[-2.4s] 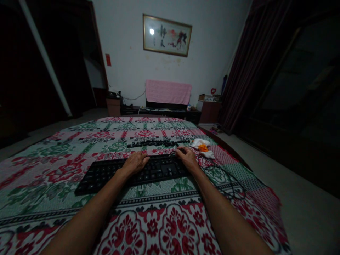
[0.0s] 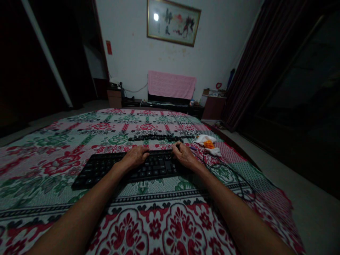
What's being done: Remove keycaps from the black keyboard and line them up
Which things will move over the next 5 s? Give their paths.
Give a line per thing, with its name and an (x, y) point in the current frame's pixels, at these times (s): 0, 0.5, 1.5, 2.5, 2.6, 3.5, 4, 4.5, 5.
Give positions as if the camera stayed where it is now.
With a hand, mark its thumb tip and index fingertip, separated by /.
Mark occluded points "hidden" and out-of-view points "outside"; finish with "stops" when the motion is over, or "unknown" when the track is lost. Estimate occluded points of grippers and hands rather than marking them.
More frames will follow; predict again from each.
small metal prying tool: (175, 147) (176, 150) (175, 148) (171, 149) (173, 148) (179, 144) (168, 146) (157, 149) (158, 148)
left hand: (148, 154)/(149, 153) (148, 154)/(148, 153) (148, 154)/(149, 153) (148, 153)/(149, 153) (148, 154)/(149, 153) (148, 154)/(149, 153) (148, 154)/(149, 153) (155, 153)/(159, 148) (155, 153)/(157, 152)
right hand: (173, 147)/(172, 149) (177, 143)/(177, 147) (173, 147)/(172, 150) (170, 151)/(169, 152) (172, 149)/(171, 151) (179, 139)/(177, 140) (172, 138)/(172, 140) (164, 138)/(163, 141) (162, 140)/(162, 143)

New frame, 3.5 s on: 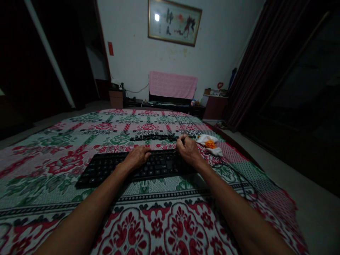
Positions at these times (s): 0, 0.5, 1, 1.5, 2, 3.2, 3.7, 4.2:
small metal prying tool: (180, 144) (169, 146) (158, 148) (159, 148) (173, 140) (181, 139) hidden hidden
black keycap: hidden hidden (156, 150) (156, 150) hidden (167, 144) (167, 143) (169, 138)
left hand: (149, 153)/(150, 152) (149, 153)/(150, 152) (156, 152)/(161, 147) (156, 153)/(158, 151) (153, 151)/(152, 151) (153, 146)/(154, 147) (147, 147)/(144, 155) (146, 148)/(144, 154)
right hand: (180, 138)/(178, 140) (173, 138)/(173, 140) (165, 138)/(164, 141) (163, 140)/(163, 142) (178, 133)/(177, 135) (184, 135)/(181, 136) (166, 144)/(167, 143) (170, 137)/(170, 139)

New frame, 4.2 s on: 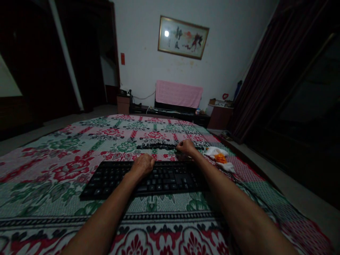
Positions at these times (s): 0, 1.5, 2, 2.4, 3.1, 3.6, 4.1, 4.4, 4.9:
small metal prying tool: hidden (178, 155) (180, 162) (178, 161) (176, 160) (181, 159) (181, 163) (177, 161) (175, 161)
left hand: (154, 158)/(151, 165) (154, 159)/(151, 166) (154, 159)/(151, 166) (156, 160)/(154, 165) (162, 166)/(162, 162) (169, 172)/(163, 164) stops
right hand: (178, 148)/(178, 149) (179, 151)/(181, 151) (181, 164)/(179, 161) (176, 160)/(177, 165) (176, 160)/(174, 167) (178, 157)/(179, 165) (178, 157)/(179, 165) (174, 162)/(175, 165) (173, 163)/(174, 164)

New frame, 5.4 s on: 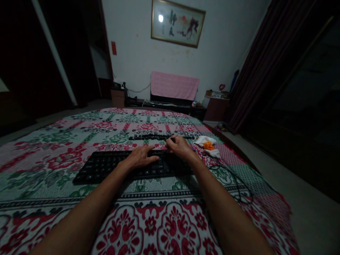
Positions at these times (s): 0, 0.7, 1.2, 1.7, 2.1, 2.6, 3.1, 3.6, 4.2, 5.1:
small metal prying tool: (167, 147) (165, 145) hidden hidden hidden (164, 140) (161, 139) (158, 138) (176, 129) (164, 147)
black keycap: hidden hidden (159, 152) (160, 153) (167, 141) (163, 142) (163, 141) hidden hidden hidden
left hand: (158, 158)/(155, 147) (159, 157)/(160, 157) (145, 155)/(147, 152) (142, 157)/(141, 151) (142, 157)/(142, 151) (142, 157)/(142, 151) (142, 157)/(142, 151) (142, 157)/(142, 151) (143, 157)/(142, 151) (147, 170)/(143, 150)
right hand: (167, 140)/(167, 145) (166, 141)/(163, 144) (160, 156)/(157, 154) (160, 157)/(158, 155) (168, 143)/(166, 140) (168, 141)/(165, 139) (164, 142)/(163, 142) (164, 140)/(163, 140) (184, 124)/(177, 129) (163, 146)/(163, 146)

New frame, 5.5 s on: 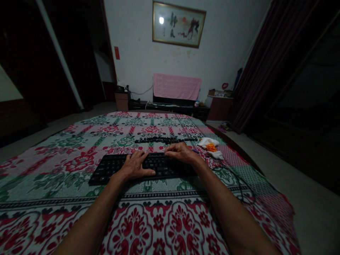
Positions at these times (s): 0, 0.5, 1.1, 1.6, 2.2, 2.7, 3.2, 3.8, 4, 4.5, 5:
small metal prying tool: (166, 154) (166, 154) (168, 150) (169, 152) (165, 148) (162, 157) (177, 146) hidden hidden hidden hidden
black keycap: hidden hidden hidden hidden hidden (159, 160) (154, 158) (163, 146) (162, 144) (164, 145) (166, 143)
left hand: (154, 172)/(148, 153) (153, 172)/(148, 153) (156, 173)/(150, 153) (159, 175)/(152, 153) (158, 171)/(153, 153) (157, 164)/(161, 162) (154, 159)/(155, 158) (161, 148)/(159, 148) (161, 147)/(158, 146) (162, 148)/(162, 147) (164, 146)/(164, 145)
right hand: (167, 154)/(164, 155) (165, 154)/(163, 155) (167, 151)/(165, 153) (168, 149)/(168, 155) (164, 141)/(164, 146) (163, 147)/(161, 150) (178, 142)/(176, 142) (179, 144)/(175, 146) stops

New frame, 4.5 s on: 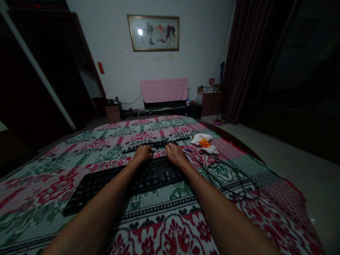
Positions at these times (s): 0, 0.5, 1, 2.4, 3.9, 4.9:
small metal prying tool: hidden hidden hidden hidden (162, 149) (142, 163)
left hand: (152, 154)/(152, 152) (154, 151)/(154, 150) (154, 151)/(153, 150) (154, 152)/(154, 152) (139, 161)/(141, 161) (137, 164)/(141, 163)
right hand: (168, 147)/(166, 150) (168, 147)/(165, 150) (168, 147)/(165, 150) (168, 147)/(166, 150) (161, 143)/(159, 146) (144, 164)/(142, 166)

